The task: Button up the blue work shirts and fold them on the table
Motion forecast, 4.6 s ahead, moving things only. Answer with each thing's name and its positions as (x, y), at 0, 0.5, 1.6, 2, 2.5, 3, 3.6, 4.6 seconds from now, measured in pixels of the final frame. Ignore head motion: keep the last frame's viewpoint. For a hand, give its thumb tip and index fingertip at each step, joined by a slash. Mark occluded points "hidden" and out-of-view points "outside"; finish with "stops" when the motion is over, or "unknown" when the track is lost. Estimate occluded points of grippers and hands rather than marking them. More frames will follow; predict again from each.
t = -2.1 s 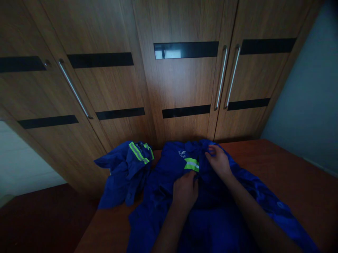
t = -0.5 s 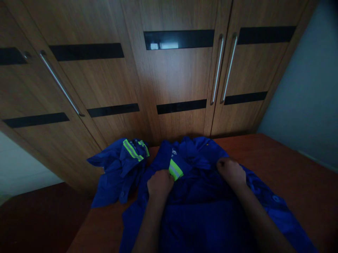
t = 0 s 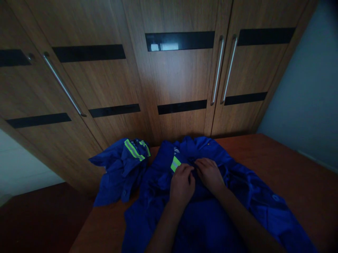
blue work shirt with reflective stripes: (202, 197) (201, 197) (199, 197) (199, 200) (194, 190) (175, 171) (120, 156) (121, 170)
left hand: (189, 174)/(195, 168) (188, 172)/(190, 165) (159, 160)/(161, 155) (153, 198)/(158, 192) (194, 218)/(187, 177) (161, 168)/(158, 158) (127, 167)/(133, 155) (113, 180)/(112, 167)
right hand: (198, 168)/(193, 165) (195, 168)/(192, 170) (221, 152)/(218, 149) (251, 169)/(243, 163) (196, 189)/(190, 187) (211, 174)/(201, 165) (200, 182)/(192, 175) (200, 186)/(191, 182)

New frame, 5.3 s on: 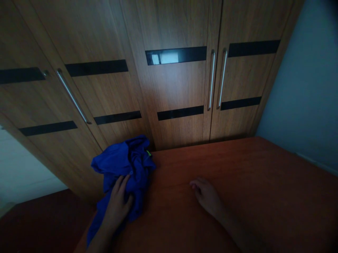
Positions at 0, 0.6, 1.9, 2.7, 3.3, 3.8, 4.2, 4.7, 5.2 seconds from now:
blue work shirt with reflective stripes: (126, 177) (122, 185) stops
left hand: (130, 191)/(129, 174) (182, 182)/(185, 181) (195, 178)/(195, 186) stops
right hand: (198, 188)/(190, 187) (188, 179)/(183, 174) (187, 187)/(182, 169) (189, 186)/(182, 177) (191, 186)/(182, 179) stops

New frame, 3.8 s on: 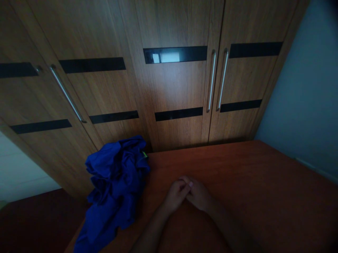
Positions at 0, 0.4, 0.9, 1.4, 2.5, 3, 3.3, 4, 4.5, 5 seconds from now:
left hand: (192, 184)/(192, 193) (193, 184)/(191, 194) (192, 184)/(192, 193) (192, 184)/(192, 193) (192, 184)/(192, 193) (192, 183)/(193, 193) (192, 183)/(193, 193) (194, 182)/(193, 192) (192, 183)/(193, 192) (157, 158)/(153, 147)
right hand: (186, 192)/(178, 184) (186, 193)/(179, 185) (187, 193)/(179, 185) (187, 193)/(179, 186) (186, 192)/(179, 186) (187, 192)/(178, 185) (187, 192)/(179, 184) (184, 190)/(179, 174) (185, 189)/(177, 183) (197, 171)/(194, 175)

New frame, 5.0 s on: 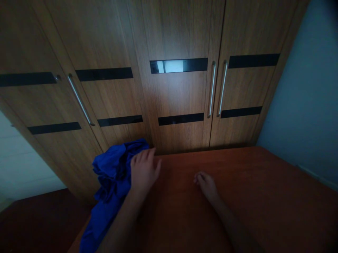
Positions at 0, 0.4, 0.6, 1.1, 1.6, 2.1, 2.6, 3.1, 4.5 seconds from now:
blue work shirt with reflective stripes: (116, 191) (126, 185) (125, 184) (157, 191) (194, 199) (194, 187) (197, 204) stops
left hand: (160, 160)/(157, 150) (135, 164)/(125, 152) (124, 161)/(122, 153) unknown
right hand: (198, 175)/(195, 179) (196, 180)/(192, 179) (196, 179)/(193, 178) (199, 169)/(192, 169) (215, 163)/(212, 164) (230, 152)/(225, 150) (240, 172)/(238, 170) (200, 166)/(198, 164) (208, 141)/(213, 141)

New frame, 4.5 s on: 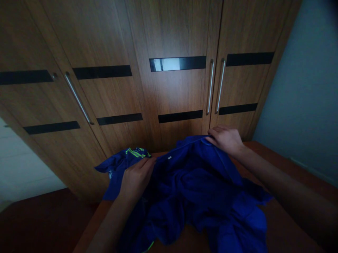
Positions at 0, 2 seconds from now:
blue work shirt with reflective stripes: (198, 193) (191, 187)
left hand: (154, 166)/(157, 160) (172, 155)/(173, 143)
right hand: (207, 137)/(212, 136) (191, 135)/(190, 130)

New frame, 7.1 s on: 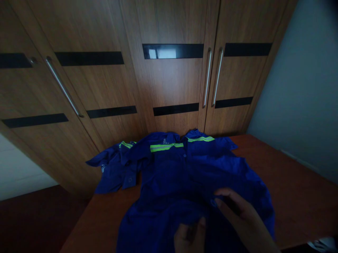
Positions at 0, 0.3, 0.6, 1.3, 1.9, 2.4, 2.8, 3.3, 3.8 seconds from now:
left hand: (204, 216)/(202, 221) (206, 216)/(205, 224) (206, 217)/(202, 231) (206, 213)/(205, 218) (205, 213)/(204, 215) (206, 222)/(205, 234) unknown
right hand: (216, 200)/(213, 197) (211, 206)/(206, 205) (209, 209)/(203, 209) (210, 207)/(205, 202) (211, 207)/(208, 209) (213, 232)/(210, 238) (205, 229)/(210, 240) (208, 192)/(202, 182) (215, 199)/(204, 196)

